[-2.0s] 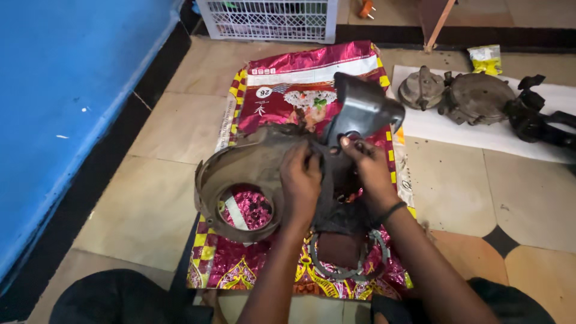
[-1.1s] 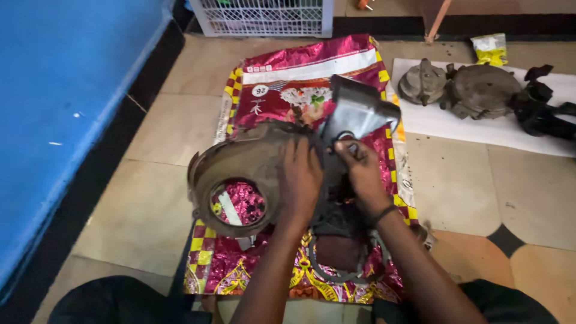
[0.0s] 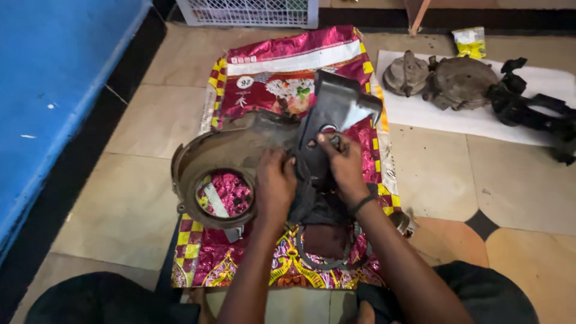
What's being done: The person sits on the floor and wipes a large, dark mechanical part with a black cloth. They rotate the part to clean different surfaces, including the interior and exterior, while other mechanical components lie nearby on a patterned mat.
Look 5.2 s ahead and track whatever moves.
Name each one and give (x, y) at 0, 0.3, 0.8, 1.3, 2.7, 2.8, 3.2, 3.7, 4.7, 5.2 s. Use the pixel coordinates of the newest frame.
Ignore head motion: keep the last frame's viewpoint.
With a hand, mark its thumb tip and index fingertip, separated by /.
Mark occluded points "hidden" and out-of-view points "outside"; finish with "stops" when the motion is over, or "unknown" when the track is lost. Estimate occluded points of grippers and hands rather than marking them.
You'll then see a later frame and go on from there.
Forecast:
large dark engine cover: (261, 148) (259, 147) (247, 148) (250, 147) (265, 147) (265, 148) (268, 150) (264, 146) (269, 147) (270, 149)
black cloth: (313, 200) (310, 198) (305, 202) (300, 194) (319, 200) (318, 204) (290, 193) (288, 192) (320, 198) (298, 194)
left hand: (291, 160)/(285, 152) (286, 166)/(283, 159) (289, 152)/(279, 149) (277, 177)/(275, 170) (298, 183)/(296, 168) (302, 185)/(301, 175) (329, 193)/(333, 185) (335, 186)/(338, 175) (294, 182)/(294, 171) (347, 186)/(345, 181)
right hand: (321, 137)/(316, 141) (320, 137)/(315, 141) (319, 138)/(314, 143) (319, 137)/(314, 141) (320, 136)/(319, 140) (320, 136)/(319, 141) (322, 136)/(319, 140) (326, 134)/(319, 140) (330, 136)/(327, 145) (330, 132)/(329, 147)

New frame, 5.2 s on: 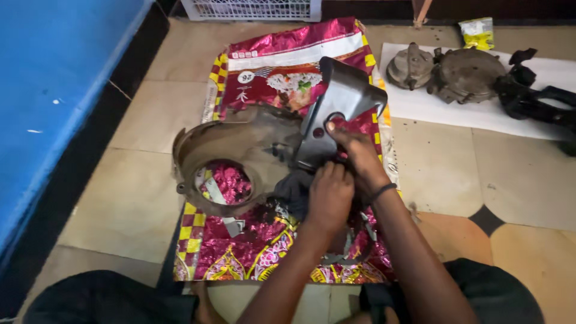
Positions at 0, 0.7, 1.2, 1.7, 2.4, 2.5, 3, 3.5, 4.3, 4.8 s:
large dark engine cover: (268, 144) (265, 141) (266, 140) (266, 139) (266, 140) (266, 145) (266, 152) (268, 157) (261, 151) (252, 144)
black cloth: (297, 191) (294, 189) (328, 193) (327, 197) (292, 187) (327, 200) (300, 191) (303, 191) (338, 190) (318, 183)
left hand: (347, 183)/(346, 178) (347, 182)/(345, 176) (327, 147)/(325, 128) (311, 159)/(307, 139) (330, 201)/(331, 197) (313, 195)/(322, 184) (348, 194)/(349, 187) (346, 213)/(358, 194) (304, 161)/(297, 158) (285, 137)/(285, 143)
right hand: (331, 127)/(329, 142) (334, 128)/(335, 138) (333, 128)/(338, 134) (333, 130)/(338, 134) (334, 130)/(339, 132) (335, 132)/(340, 134) (333, 134)/(339, 137) (334, 131)/(335, 132) (364, 181)/(365, 178) (330, 179)/(339, 168)

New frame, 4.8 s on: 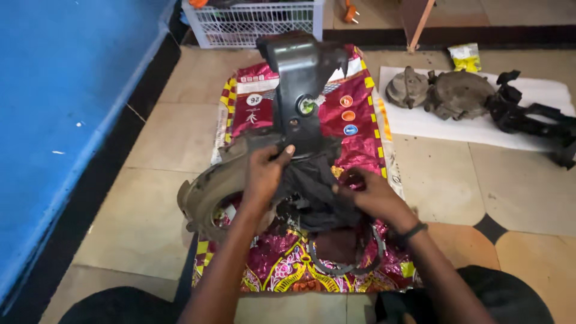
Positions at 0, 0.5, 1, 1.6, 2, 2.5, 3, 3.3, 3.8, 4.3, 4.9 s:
large dark engine cover: (261, 157) (257, 161) (260, 162) (266, 165) (264, 165) (267, 160) (262, 168) (263, 167) (256, 168) (237, 141) (275, 117)
black cloth: (322, 193) (305, 200) (332, 199) (328, 205) (329, 204) (331, 203) (332, 211) (308, 208) (289, 215) stops
left hand: (292, 150)/(291, 156) (295, 157)/(287, 167) (294, 160)/(284, 168) (309, 173)/(304, 174) (306, 176)/(302, 176) (305, 180)/(287, 159) (324, 202)/(326, 184) (338, 222)/(341, 207) (176, 160)/(138, 146) (167, 183)/(122, 150) (199, 136)/(176, 78)
right hand: (335, 188)/(342, 178) (311, 193)/(316, 187) (371, 166)/(367, 165) (336, 176)/(339, 169) (348, 175)/(344, 167) (354, 182)/(354, 172) (336, 197)/(331, 184) (345, 181)/(341, 180) (355, 168)/(376, 154) (386, 54)/(357, 77) (346, 218)/(343, 190)

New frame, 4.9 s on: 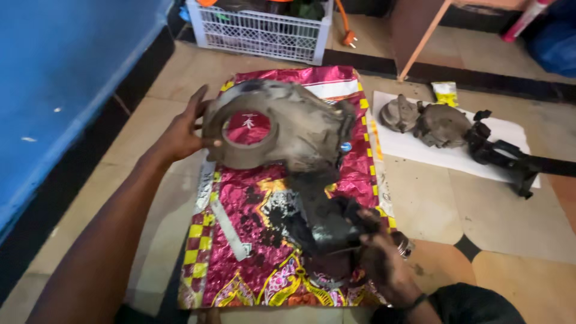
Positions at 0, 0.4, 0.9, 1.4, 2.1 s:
left hand: (219, 146)/(205, 87) (230, 139)/(186, 97) (282, 214)/(276, 213) (235, 230)/(214, 217) (238, 223)/(232, 218)
right hand: (366, 239)/(361, 212) (371, 232)/(364, 214) (366, 237)/(356, 226) (353, 245)/(361, 215) (341, 250)/(374, 208)

